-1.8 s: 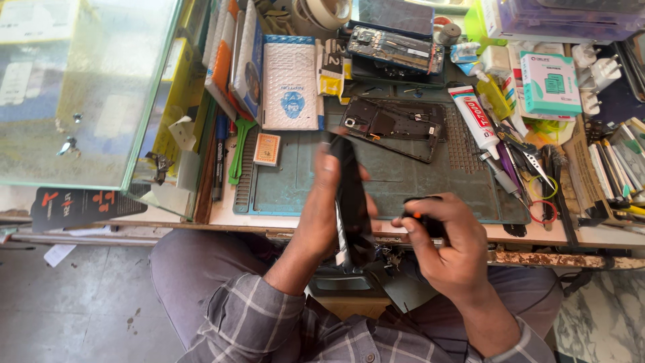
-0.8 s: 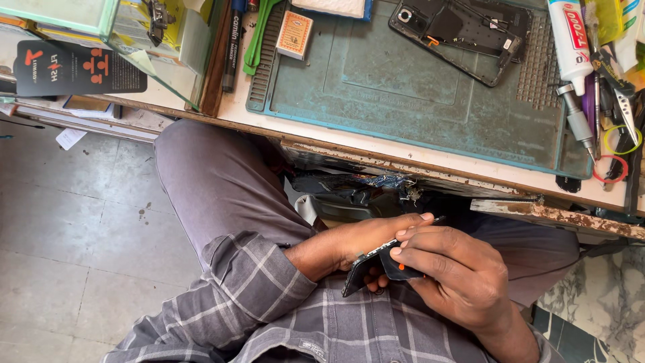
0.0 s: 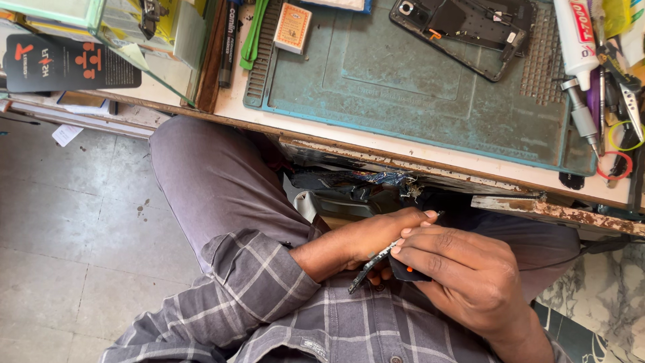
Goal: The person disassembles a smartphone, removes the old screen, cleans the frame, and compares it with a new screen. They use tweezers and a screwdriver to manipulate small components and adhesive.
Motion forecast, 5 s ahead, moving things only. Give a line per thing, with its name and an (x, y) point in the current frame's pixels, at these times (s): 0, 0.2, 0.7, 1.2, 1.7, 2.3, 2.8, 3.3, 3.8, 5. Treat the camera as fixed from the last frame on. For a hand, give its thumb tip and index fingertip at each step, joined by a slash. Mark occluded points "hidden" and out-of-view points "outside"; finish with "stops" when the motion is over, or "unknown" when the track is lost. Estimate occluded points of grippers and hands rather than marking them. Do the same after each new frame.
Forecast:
black smartphone screen assembly: (393, 250) (394, 251) (394, 254) (392, 256) (391, 257) (389, 260) (385, 265) (387, 266) (393, 272) (394, 271)
black pry card with orange logo: (408, 268) (408, 270) (400, 280) (395, 279) (405, 274) (409, 277) (400, 286) (404, 280) (399, 295) (408, 288)
left hand: (430, 209)/(426, 244) (431, 215)/(431, 237) (430, 229)/(435, 236) (428, 254)/(446, 232) (431, 252)/(438, 254) (425, 242)/(428, 254) (434, 260)/(447, 251) (431, 260)/(443, 253) (431, 275)/(459, 256) (441, 256)/(454, 260)
right hand: (407, 269)/(400, 249) (404, 270)/(400, 250) (404, 283)/(393, 260) (395, 278)/(386, 261) (407, 279)/(394, 256) (410, 279)/(399, 258) (396, 285)/(391, 267) (411, 284)/(401, 264) (395, 290)/(395, 277) (414, 282)/(403, 273)

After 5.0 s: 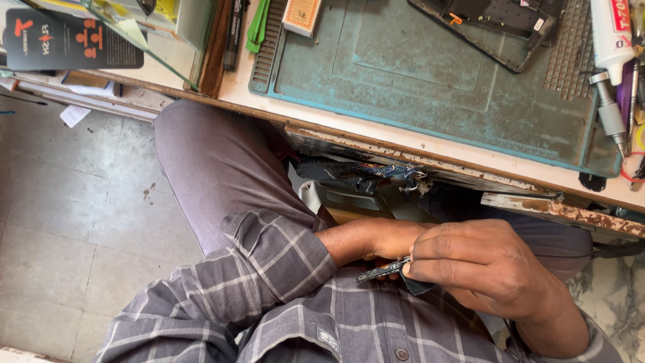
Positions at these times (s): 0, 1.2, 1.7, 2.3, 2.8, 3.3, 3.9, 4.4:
black smartphone screen assembly: (401, 264) (524, 107) (585, 66) (590, 80) (597, 95) (622, 96) (592, 68) (582, 68)
black pry card with orange logo: (418, 281) (610, 123) (644, 62) outside outside outside outside outside
left hand: (450, 251)/(462, 255) outside/(502, 6) (626, 73)/(644, 8) (597, 101)/(639, 30) (604, 108)/outside (625, 114)/outside (612, 72)/(641, 11) (602, 70)/(623, 12)
right hand: (425, 275)/(414, 266) (559, 124)/(600, 105) (565, 165)/outside (641, 105)/outside (633, 115)/outside outside outside outside

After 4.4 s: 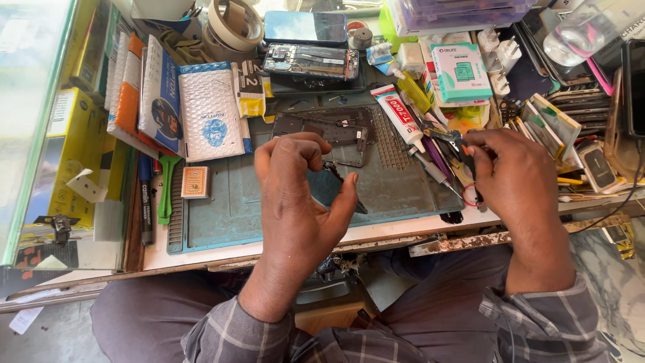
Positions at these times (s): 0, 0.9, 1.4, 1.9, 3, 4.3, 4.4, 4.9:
black smartphone screen assembly: (331, 187) (331, 186) (325, 188) (323, 182) (329, 171) (319, 176) (317, 174) (311, 175)
black pry card with orange logo: (467, 155) (479, 153) (489, 150) stops
flat silver metal pry tool: hidden (458, 138) (367, 183) (359, 184) (371, 184) (373, 205) (374, 205) (367, 202)
left hand: (351, 179)/(322, 163) (356, 179)/(326, 161) (352, 187)/(319, 167) (340, 189)/(315, 164) (351, 165)/(317, 148) (324, 167)/(274, 150) (325, 166)/(269, 147) (324, 182)/(285, 134)
right hand: (471, 148)/(470, 139) (436, 122)/(438, 118) (353, 190)/(359, 174) (349, 190)/(352, 177) (367, 188)/(372, 183) (364, 206)/(365, 192) (362, 205)/(363, 194) (360, 211)/(355, 199)

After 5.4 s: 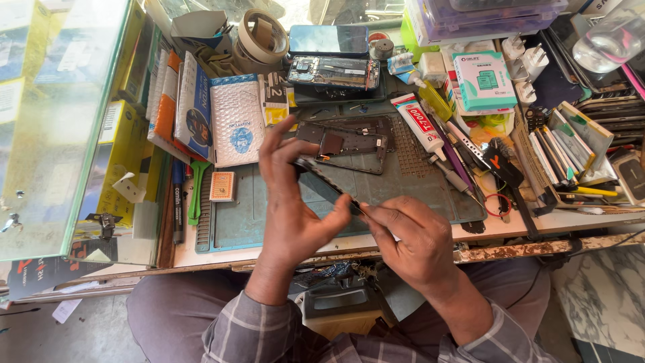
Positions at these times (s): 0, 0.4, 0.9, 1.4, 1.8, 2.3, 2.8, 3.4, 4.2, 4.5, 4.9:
black smartphone screen assembly: (326, 186) (338, 195) (356, 201) (381, 200) (377, 190) (327, 184) (330, 189) (334, 197) stops
flat silver metal pry tool: (373, 216) (379, 212) (402, 222) (429, 228) (436, 197) (408, 196) (412, 202) (415, 186) (413, 186) (408, 181) (410, 186)
left hand: (342, 197)/(313, 147) (352, 209)/(317, 143) (380, 215)/(359, 168) (402, 216)/(388, 173) (409, 205)/(353, 141) (363, 198)/(352, 151) (375, 211)/(363, 167) (377, 224)/(370, 183) (378, 226)/(375, 183) (375, 229)/(370, 184) (376, 240)/(350, 174)
right hand: (366, 218)/(367, 204) (370, 211)/(376, 200) (384, 213)/(396, 202) (409, 218)/(413, 196) (415, 198)/(422, 179) (386, 193)/(387, 186) (394, 200)/(393, 196) (396, 186)/(395, 181) (392, 181)/(393, 176) (388, 180)/(390, 175) (394, 186)/(393, 178)

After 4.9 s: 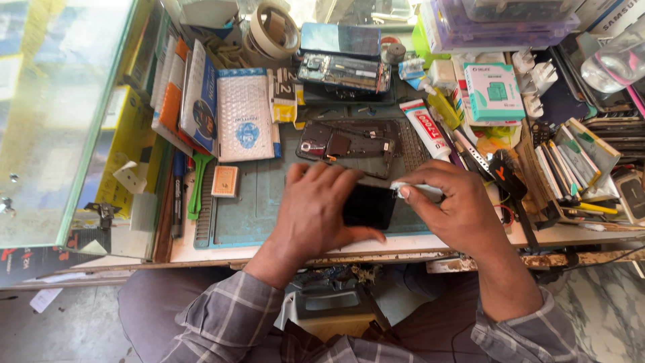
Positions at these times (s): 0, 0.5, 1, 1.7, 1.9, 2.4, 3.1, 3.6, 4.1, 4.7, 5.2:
black smartphone screen assembly: (343, 202) (337, 204) (335, 203) (334, 204) (332, 203) (336, 204) (320, 204) (320, 201) (317, 201) (331, 183) (363, 165)
flat silver metal pry tool: (418, 191) (407, 193) (394, 186) (394, 189) (387, 188) (376, 188) (333, 183) (320, 186) (306, 180) (389, 166) (402, 169)
left hand: (382, 242)/(359, 174) (375, 233)/(353, 191) (374, 232)/(353, 189) (341, 207)/(308, 175) (335, 218)/(318, 182) (335, 214)/(316, 186) (321, 210)/(300, 157) (325, 210)/(298, 187) (321, 211)/(300, 181) (342, 185)/(328, 138) (393, 185)/(341, 114)
right hand: (403, 189)/(402, 181) (391, 192)/(389, 185) (375, 190)/(378, 183) (380, 197)/(379, 187) (371, 197)/(375, 187) (363, 193)/(361, 184) (327, 190)/(319, 180) (304, 189)/(305, 182) (291, 185)/(292, 176) (374, 169)/(384, 160) (395, 176)/(401, 169)

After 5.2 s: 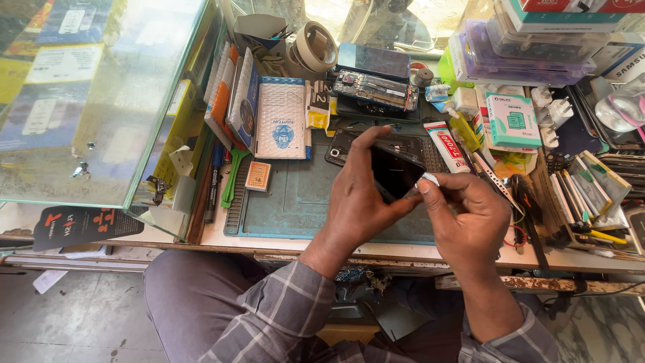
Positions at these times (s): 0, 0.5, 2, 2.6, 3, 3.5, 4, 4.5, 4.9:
black smartphone screen assembly: (396, 173) (400, 174) (394, 171) (396, 164) (394, 165) (394, 167) (360, 167) (337, 177) (347, 191)
flat silver metal pry tool: (431, 180) (440, 179) (404, 146) (407, 130) (395, 132) (394, 135) (445, 180) (442, 189) (442, 189)
left hand: (421, 195)/(382, 125) (413, 192)/(385, 128) (416, 187)/(385, 125) (416, 190)/(377, 122) (421, 190)/(377, 118) (422, 191)/(383, 129) (392, 177)/(354, 117) (342, 167)/(318, 120) (356, 196)/(340, 127)
right hand: (424, 186)/(429, 181) (428, 177)/(436, 170) (396, 149)/(397, 137) (392, 138)/(394, 123) (386, 139)/(383, 128) (388, 138)/(375, 134) (448, 182)/(451, 162) (387, 214)/(376, 177) (362, 228)/(354, 185)

